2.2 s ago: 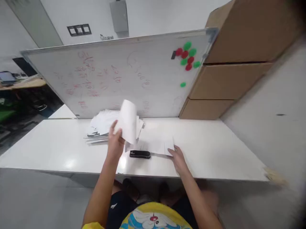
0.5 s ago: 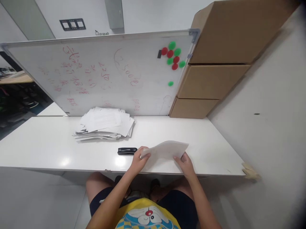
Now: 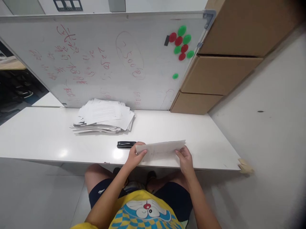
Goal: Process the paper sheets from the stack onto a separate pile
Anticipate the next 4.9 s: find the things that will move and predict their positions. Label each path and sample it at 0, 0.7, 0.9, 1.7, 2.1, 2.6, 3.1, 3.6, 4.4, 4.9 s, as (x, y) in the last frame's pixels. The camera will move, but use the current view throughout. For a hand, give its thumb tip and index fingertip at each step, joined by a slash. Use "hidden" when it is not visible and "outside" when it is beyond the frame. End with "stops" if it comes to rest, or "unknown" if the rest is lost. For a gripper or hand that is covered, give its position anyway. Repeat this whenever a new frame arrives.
black stapler: (126, 144) (126, 144) (131, 144) (130, 144) (131, 142) (131, 143) (135, 144) (135, 142) (131, 142) (131, 142)
mostly blank white sheets: (161, 149) (161, 150) (160, 153) (156, 155) (155, 156) (154, 155) (163, 151) (183, 123) stops
sheets with printed paragraphs: hidden hidden hidden hidden hidden hidden hidden (105, 110) (109, 115) (137, 128)
left hand: (145, 150)/(144, 148) (137, 148)/(137, 140) (135, 148)/(136, 139) (132, 146)/(135, 143) (133, 145)/(135, 141) (135, 146)/(138, 141) (136, 146)/(140, 139) (134, 146)/(139, 139) (108, 123)/(112, 121) (131, 134)/(138, 132)
right hand: (174, 150)/(175, 149) (173, 156)/(172, 153) (173, 160)/(171, 155) (171, 161)/(167, 157) (170, 162)/(165, 156) (169, 161)/(165, 155) (180, 151)/(177, 149) (194, 128)/(194, 124) (171, 126)/(166, 122) (156, 125)/(149, 125)

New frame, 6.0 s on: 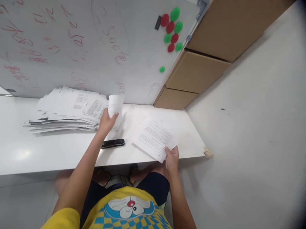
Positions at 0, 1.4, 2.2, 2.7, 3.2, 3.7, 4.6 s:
sheets with printed paragraphs: (154, 140) (146, 155) (144, 141) (143, 150) (154, 144) (154, 145) (152, 145)
sheets with printed tables: (95, 107) (95, 107) (95, 107) (95, 107) (95, 107) (129, 120) (98, 104)
left hand: (117, 113)/(113, 109) (130, 161)/(136, 156) (127, 147)/(126, 143) (120, 143)/(121, 139) (109, 115)/(101, 110) (108, 124)/(117, 119) (79, 110)/(85, 100)
right hand: (166, 146)/(170, 139) (158, 150)/(155, 144) (156, 147)/(155, 144) (157, 148)/(156, 149) (166, 150)/(165, 148) (165, 151)/(164, 148) (164, 152)/(164, 151)

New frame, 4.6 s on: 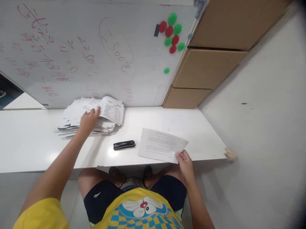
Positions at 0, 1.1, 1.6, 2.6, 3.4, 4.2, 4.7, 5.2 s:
sheets with printed paragraphs: (162, 146) (162, 145) (159, 151) (152, 157) (152, 157) (178, 121) (176, 121) (174, 121)
sheets with printed tables: (109, 110) (92, 108) (94, 109) (94, 109) (94, 109) (94, 109) (94, 109) (91, 111)
left hand: (95, 116)/(99, 107) (75, 115)/(75, 108) (100, 133)/(105, 124) (128, 146)/(134, 141) (127, 148)/(134, 142) (123, 147)/(130, 142) (123, 148)/(131, 143) (97, 119)/(97, 112)
right hand: (175, 152)/(176, 152) (176, 152)/(176, 152) (174, 154)/(174, 153) (170, 160)/(167, 157) (169, 159)/(166, 156) (191, 123)/(189, 121) (188, 122)/(190, 119) (187, 138)/(186, 136)

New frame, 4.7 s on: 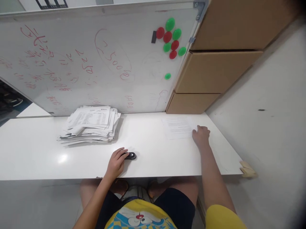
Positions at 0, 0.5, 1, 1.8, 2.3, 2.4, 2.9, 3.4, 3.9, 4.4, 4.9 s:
sheets with printed tables: (93, 118) (90, 119) (105, 128) (118, 127) (121, 128) (121, 129) (126, 131) (134, 129) (133, 130) (133, 130) (140, 134)
left hand: (123, 158)/(130, 154) (97, 127)/(97, 120) (107, 136)/(115, 133) (103, 137)/(99, 124) (99, 137)/(108, 133) (99, 136)/(106, 130) (100, 138)/(104, 129) (96, 132)/(95, 124) (88, 130)/(96, 125) (84, 131)/(89, 126) (74, 128)/(74, 127)
right hand: (194, 129)/(196, 125) (193, 148)/(192, 145) (137, 149)/(136, 145) (129, 132)/(130, 128) unknown

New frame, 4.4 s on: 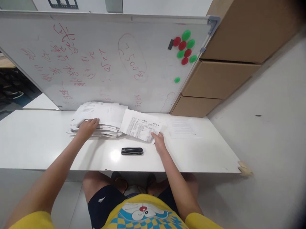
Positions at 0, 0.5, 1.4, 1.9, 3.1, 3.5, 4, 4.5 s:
black stapler: (132, 151) (132, 151) (132, 151) (132, 151) (136, 148) stops
sheets with printed tables: (141, 127) (149, 131) (167, 157) (177, 162) (158, 160) (158, 160) (160, 156) (183, 126)
left hand: (95, 125)/(100, 120) (86, 120)/(86, 119) (152, 160)/(150, 157) (151, 163)/(150, 160) (138, 151)/(139, 144) (136, 150)/(143, 144) (138, 150)/(143, 143) (135, 148)/(139, 143)
right hand: (151, 133)/(151, 130) (159, 137)/(160, 134) (182, 160)/(182, 157) (192, 161)/(189, 158) (175, 161)/(171, 158) (175, 161)/(171, 158) (178, 156)/(173, 152) (199, 125)/(197, 123)

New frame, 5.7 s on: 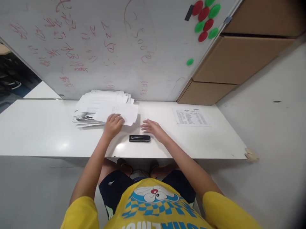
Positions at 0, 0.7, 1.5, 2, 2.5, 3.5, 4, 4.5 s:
white sheets with small sketch: (117, 113) (144, 126) (173, 144) (177, 150) (172, 152) (169, 144) (169, 149) (172, 150)
left hand: (122, 122)/(124, 123) (122, 128)/(125, 126) (151, 143)/(152, 142) (154, 150)/(158, 148) (150, 152)/(152, 149) (144, 141)/(146, 133) (143, 138)/(143, 135) (143, 138)/(142, 135)
right hand: (147, 120)/(144, 122) (159, 126)/(158, 125) (185, 146)/(182, 144) (188, 148)/(185, 145) (189, 151)/(185, 151) (183, 148)/(181, 146) (184, 153)/(182, 151) (188, 153)/(185, 152)

